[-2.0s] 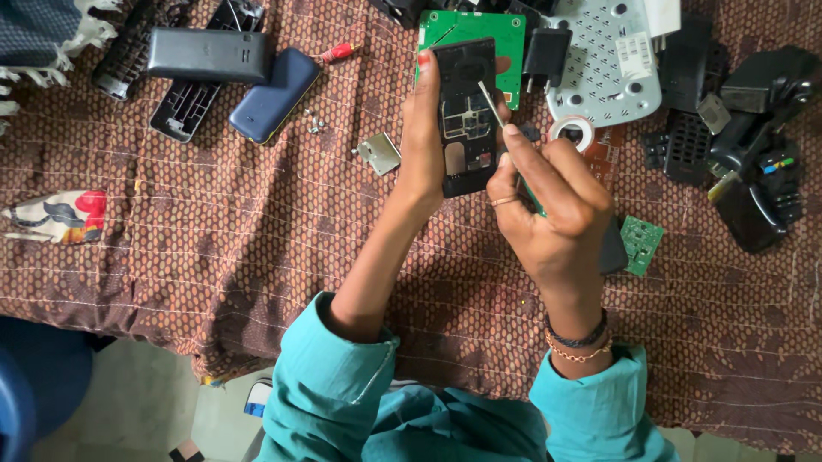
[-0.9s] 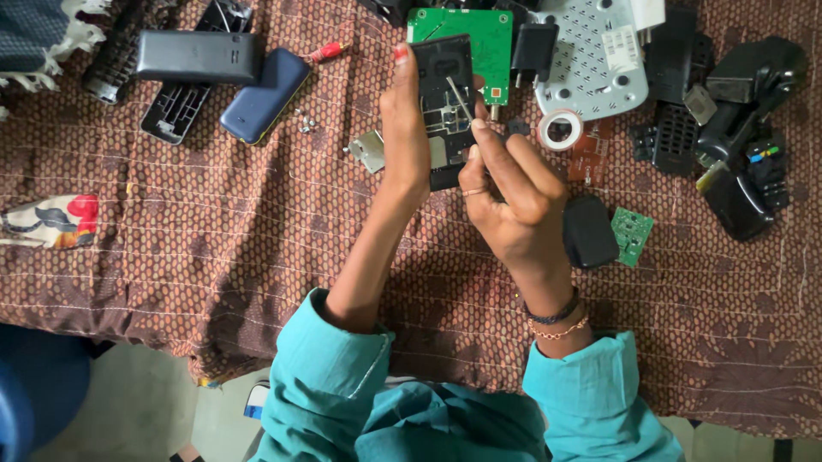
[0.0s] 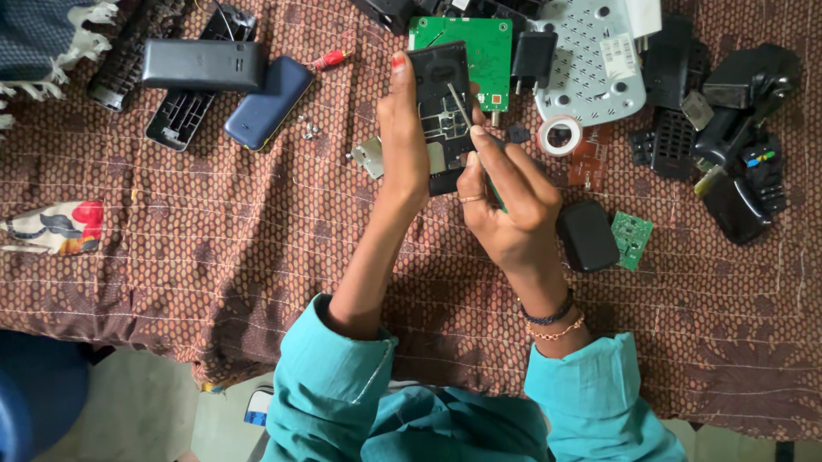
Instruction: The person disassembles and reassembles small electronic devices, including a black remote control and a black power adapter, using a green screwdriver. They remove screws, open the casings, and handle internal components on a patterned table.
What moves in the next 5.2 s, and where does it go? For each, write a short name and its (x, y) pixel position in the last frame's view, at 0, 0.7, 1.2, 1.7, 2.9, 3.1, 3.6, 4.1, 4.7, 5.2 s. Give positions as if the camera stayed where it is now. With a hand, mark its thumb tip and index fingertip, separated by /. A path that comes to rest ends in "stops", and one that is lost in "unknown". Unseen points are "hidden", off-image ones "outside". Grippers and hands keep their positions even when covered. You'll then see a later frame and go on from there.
black phone with exposed back: (444, 118) (443, 122) (442, 120) (433, 116) (508, 126) (510, 132) (441, 108) (454, 124) stops
green screwdriver: (478, 144) (475, 147) (470, 140) (469, 134) (580, 131) (574, 129) (513, 195) (577, 128) (566, 128) (495, 128)
left hand: (395, 62)/(465, 89) (394, 67)/(463, 89) (393, 66)/(460, 84) (382, 60)/(452, 74) (519, 149)/(503, 84) (523, 159)/(511, 87) (390, 56)/(461, 62) (465, 79)/(471, 71) (493, 107)/(475, 63) (461, 93)/(460, 52)
right hand: (477, 157)/(478, 124) (474, 159)/(477, 126) (463, 153)/(475, 120) (459, 146)/(478, 155) (527, 131)/(514, 143) (535, 132)/(518, 145) (472, 186)/(465, 180) (512, 141)/(533, 141) (523, 141)/(530, 115) (498, 133)/(492, 137)

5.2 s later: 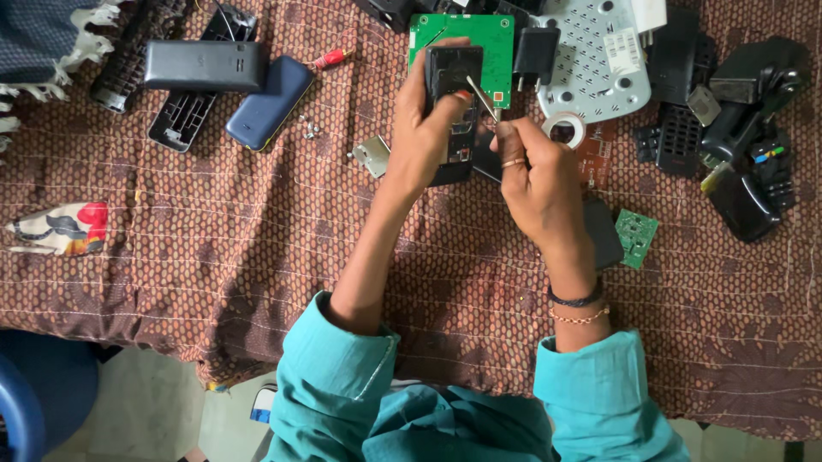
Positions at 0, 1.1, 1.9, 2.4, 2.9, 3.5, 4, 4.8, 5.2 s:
black phone with exposed back: (455, 115) (460, 124) (470, 133) (456, 127) (458, 120) (472, 136) (487, 141) (465, 135) (473, 125)
green screwdriver: (498, 122) (498, 128) (509, 124) (508, 135) (494, 129) (541, 108) (539, 137) (512, 145) (510, 147)
left hand: (462, 88)/(461, 45) (425, 72)/(467, 83) (437, 72)/(486, 99) (423, 74)/(462, 100) (427, 80)/(461, 76) (443, 84)/(491, 109) (477, 98)/(499, 125) (443, 76)/(481, 103) (461, 86)/(473, 101)
right hand: (501, 127)/(495, 131) (504, 119)/(499, 153) (525, 112)/(510, 121) (501, 131)/(503, 136) (488, 131)/(495, 143) (516, 111)/(517, 108) (503, 127)/(527, 102) (505, 145)/(507, 136) (503, 147)/(501, 144)

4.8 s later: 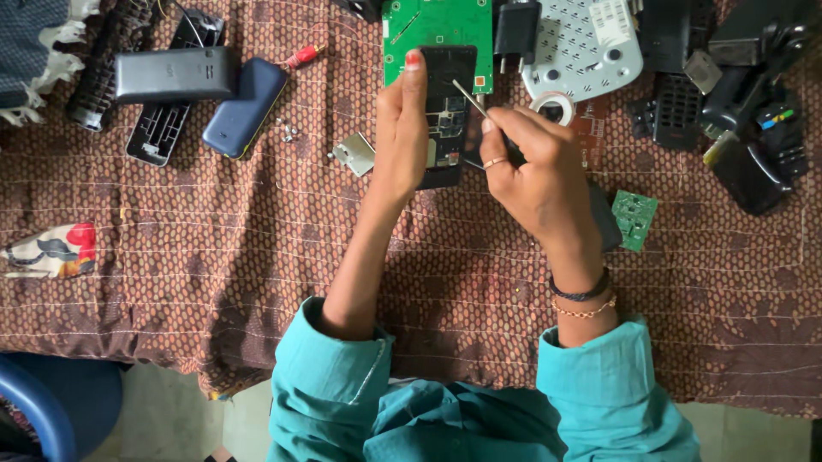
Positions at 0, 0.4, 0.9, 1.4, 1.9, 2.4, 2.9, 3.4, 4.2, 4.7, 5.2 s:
green screwdriver: (495, 124) (495, 126) (490, 122) (492, 126) (492, 127) (493, 129) (490, 132) (490, 130) (492, 127) (479, 117) (474, 114)
left hand: (412, 56)/(461, 80) (432, 65)/(452, 79) (410, 61)/(448, 70) (422, 65)/(447, 77) (422, 67)/(440, 89) (421, 70)/(441, 89) (415, 65)/(451, 88) (429, 79)/(445, 99) (399, 66)/(449, 90) (399, 61)/(441, 87) (397, 60)/(427, 104)
right hand: (487, 125)/(489, 115) (486, 127)/(485, 123) (480, 124)/(478, 123) (478, 128)/(478, 126) (478, 129)/(475, 129) (479, 128)/(476, 132) (477, 130)/(474, 137) (478, 134)/(466, 152) (476, 127)/(478, 139) (475, 117)/(476, 151) (476, 115)/(478, 154)

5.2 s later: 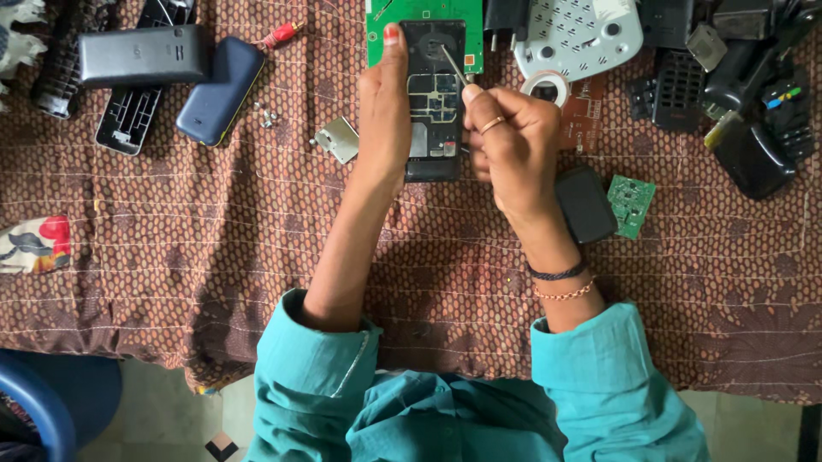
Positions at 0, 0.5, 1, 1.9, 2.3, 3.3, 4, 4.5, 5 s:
black phone with exposed back: (433, 101) (415, 86) (390, 83) (362, 67) (437, 57) (462, 63) (471, 102) (503, 71) (443, 90)
green screwdriver: (470, 90) (521, 69) (519, 90) (448, 218) stops
black phone back cover: (477, 126) (477, 126) (477, 126) (443, 122) (458, 72) (462, 71) (462, 119) (491, 80) (431, 102)
left hand: (388, 31)/(421, 80) (389, 23)/(432, 48) (368, 18)/(379, 13) (293, 11)/(374, 10) (413, 39)/outside (443, 52)/(469, 14) (485, 100)/(483, 60) (488, 108)/(480, 50) (443, 94)/(432, 47)
right hand: (473, 91)/(475, 134) (517, 75)/(508, 111) (510, 98)/(503, 113) (448, 145)/(471, 96) (455, 103)/(485, 48) (449, 104)/(486, 45) (512, 85)/(511, 61) (573, 57)/(565, 40) (482, 123)/(489, 81)

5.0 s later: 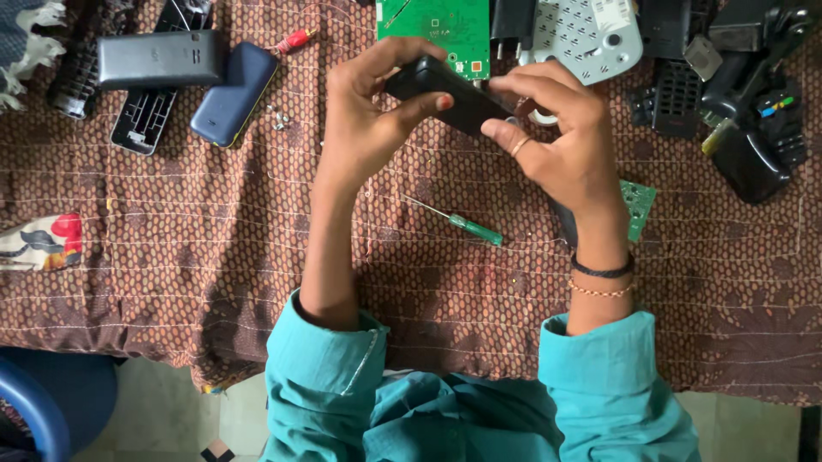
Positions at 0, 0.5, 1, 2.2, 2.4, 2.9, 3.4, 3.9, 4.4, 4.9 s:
black phone with exposed back: (452, 98) (460, 99) (459, 90) (476, 92) (473, 91) (473, 94) (465, 94) (300, 8) (258, 12) (258, 12)
black phone back cover: (452, 104) (460, 106) (458, 96) (477, 98) (473, 97) (472, 98) (465, 98) (300, 8) (258, 12) (258, 12)
left hand: (452, 101)/(443, 56) (458, 108)/(448, 62) (466, 108)/(458, 55) (480, 108)/(471, 68) (476, 107)/(468, 68) (484, 121)/(477, 74) (457, 86)/(448, 62) (274, 10)/(266, 3) (151, 6)/(185, 45) outside/(303, 27)
right hand: (489, 130)/(497, 90) (495, 122)/(494, 100) (485, 107)/(485, 85) (481, 106)/(493, 75) (476, 110)/(490, 78) (504, 108)/(502, 80) (479, 109)/(485, 82) (564, 54)/(573, 45) (713, 31)/(701, 56) outside/(802, 82)

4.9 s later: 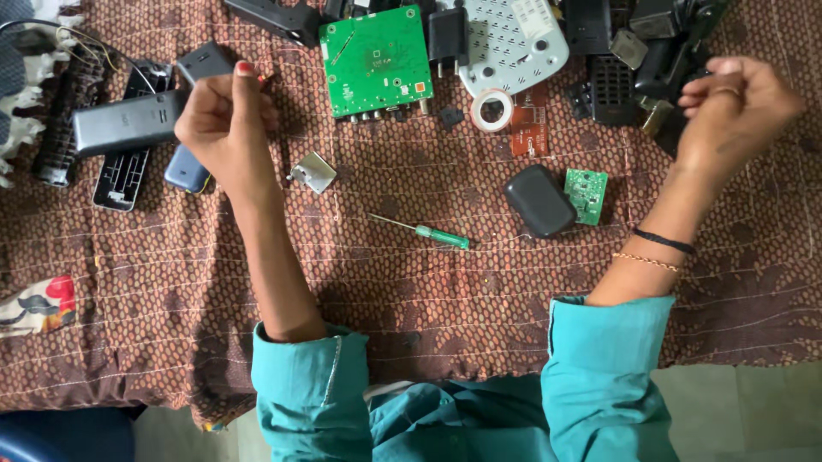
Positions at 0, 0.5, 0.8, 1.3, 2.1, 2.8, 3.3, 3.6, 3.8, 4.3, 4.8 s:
flat black plastic cover: (588, 26) (589, 20) (612, 16) (424, 86) (183, 76) (198, 60) (330, 77) (377, 137) (308, 59) outside (432, 50)
white perforated router casing: (511, 38) (511, 38) (511, 38) (511, 38) (464, 38) (444, 37) (555, 31) stops
large green circuit board: (376, 62) (376, 62) (376, 62) (376, 62) (376, 62) (376, 62) (376, 62) (436, 87) (445, 82) (440, 83) (458, 119)
glossy black phone casing with logo: hidden hidden hidden hidden hidden hidden hidden hidden hidden (374, 23) (370, 69)
left hand: (239, 65)/(253, 91) (299, 70)/(302, 92) (326, 79)/(322, 78) (433, 119)/(403, 59) (185, 63)/(213, 70) (240, 83)/(235, 56) (356, 106)/(324, 80) (388, 176)/(394, 143) (337, 100)/(335, 82) (346, 27)/outside (426, 128)/(405, 97)
right hand: (731, 63)/(706, 74) (576, 63)/(591, 22) (612, 33)/(621, 30) (537, 83)/(528, 76) (484, 98)/(512, 15) (433, 120)/(443, 76) (621, 56)/(667, 21) (436, 107)/(446, 69) (404, 142)/(420, 80) (419, 137)/(432, 76) (469, 123)/(461, 26)

